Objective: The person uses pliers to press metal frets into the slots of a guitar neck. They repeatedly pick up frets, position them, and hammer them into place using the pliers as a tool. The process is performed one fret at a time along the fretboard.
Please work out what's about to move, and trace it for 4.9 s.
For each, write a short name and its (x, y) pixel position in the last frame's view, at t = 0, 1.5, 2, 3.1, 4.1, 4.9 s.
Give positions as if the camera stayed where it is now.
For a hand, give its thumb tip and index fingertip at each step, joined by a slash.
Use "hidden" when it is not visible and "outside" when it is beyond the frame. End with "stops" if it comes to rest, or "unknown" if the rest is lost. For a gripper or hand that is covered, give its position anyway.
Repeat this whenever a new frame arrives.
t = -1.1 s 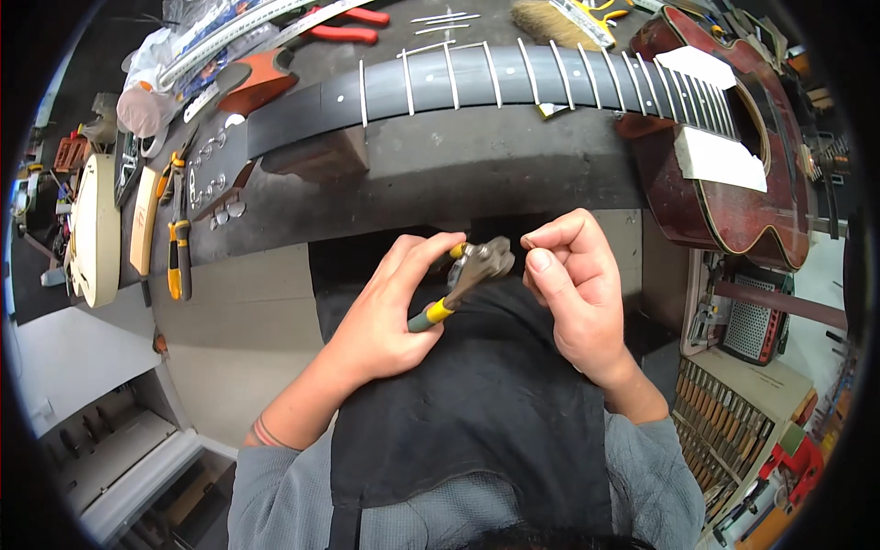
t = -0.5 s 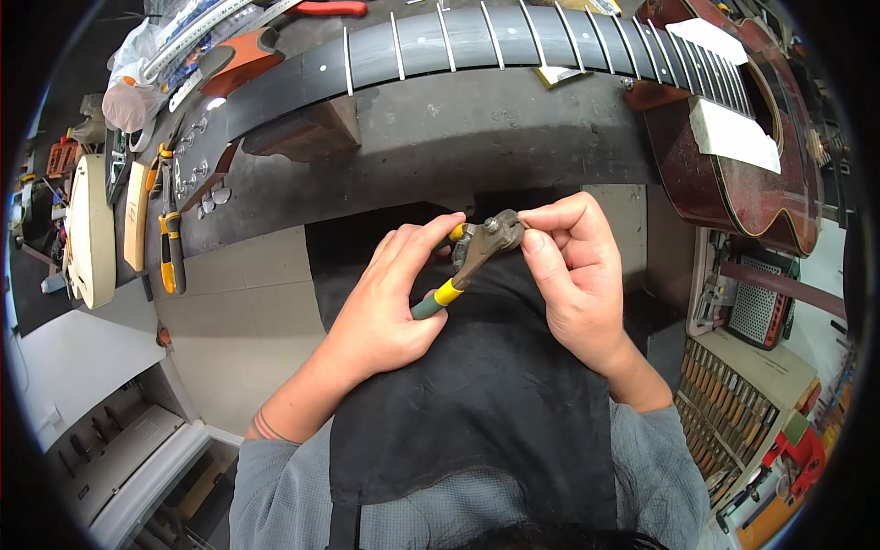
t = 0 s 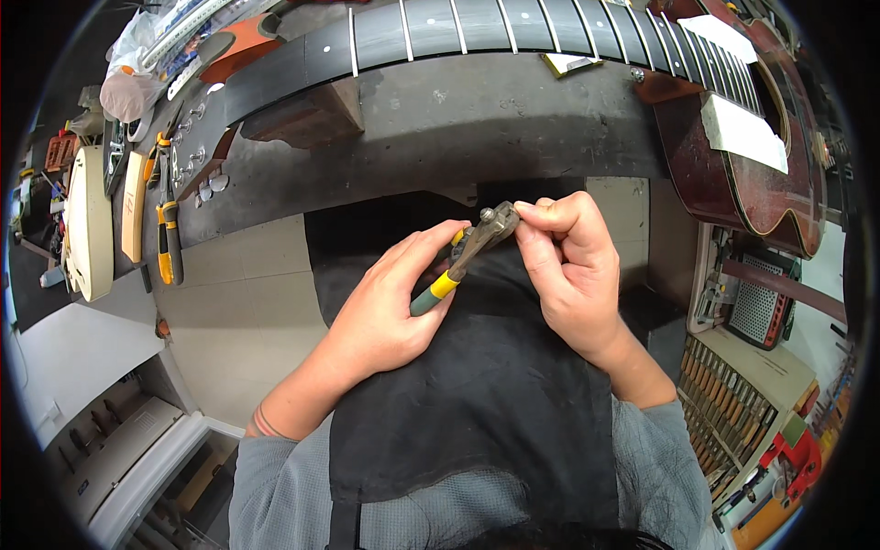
green-and-yellow handled cutters: (455, 267) (451, 271) (453, 275) (453, 278) (431, 245) (453, 272)
left hand: (450, 294)/(463, 225) (425, 309)/(462, 213) (428, 310)/(465, 212) (433, 310)/(466, 219) (445, 260)/(455, 236) (426, 301)/(459, 217)
right hand: (518, 231)/(516, 217) (525, 231)/(524, 211) (536, 223)/(513, 210) (515, 235)/(515, 218) (531, 226)/(533, 207) (527, 232)/(533, 210)

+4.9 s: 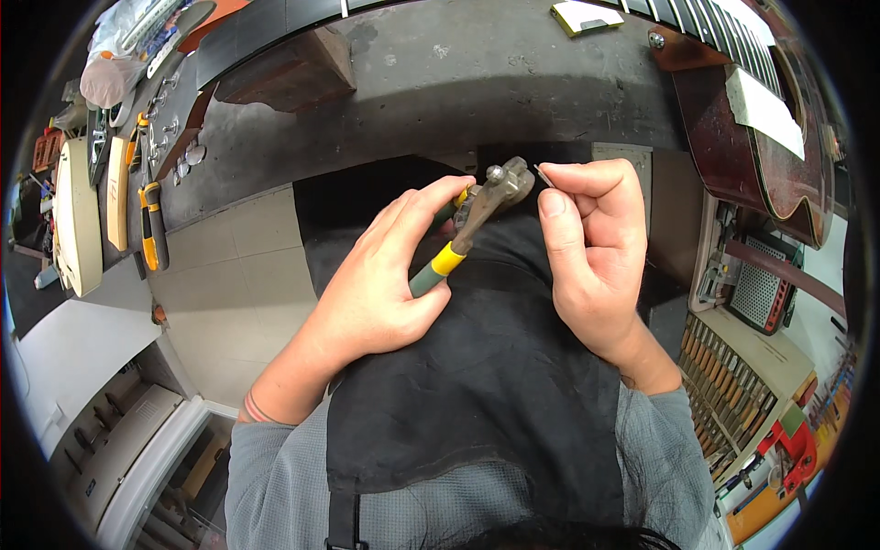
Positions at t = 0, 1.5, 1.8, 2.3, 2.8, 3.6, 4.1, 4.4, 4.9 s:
green-and-yellow handled cutters: (455, 243) (366, 205) (375, 211) (405, 198) (511, 57) (493, 63) stops
short metal fret wire: (545, 177) (555, 170) (552, 173) (543, 175) (602, 114) (580, 139) (515, 185) (489, 217) (473, 236)
yellow-and-black end nippers: (150, 202) (150, 202) (150, 202) (150, 202) (150, 202) (156, 243) (259, 272) (360, 253) (360, 248)
left hand: (426, 275)/(462, 183) (412, 226)/(415, 195) (418, 227)/(416, 187) (433, 231)/(416, 163) (504, 105)/(504, 33) (147, 248)/(160, 239) (286, 293)/(284, 257) (327, 292)/(341, 209) (307, 282)/(324, 200)
right hand: (541, 199)/(548, 175) (551, 194)/(557, 170) (550, 196)/(553, 172) (554, 191)/(536, 175) (622, 118)/(626, 111) (580, 144)/(587, 138) (507, 194)/(519, 182) (489, 226)/(497, 215) (474, 248)/(479, 233)

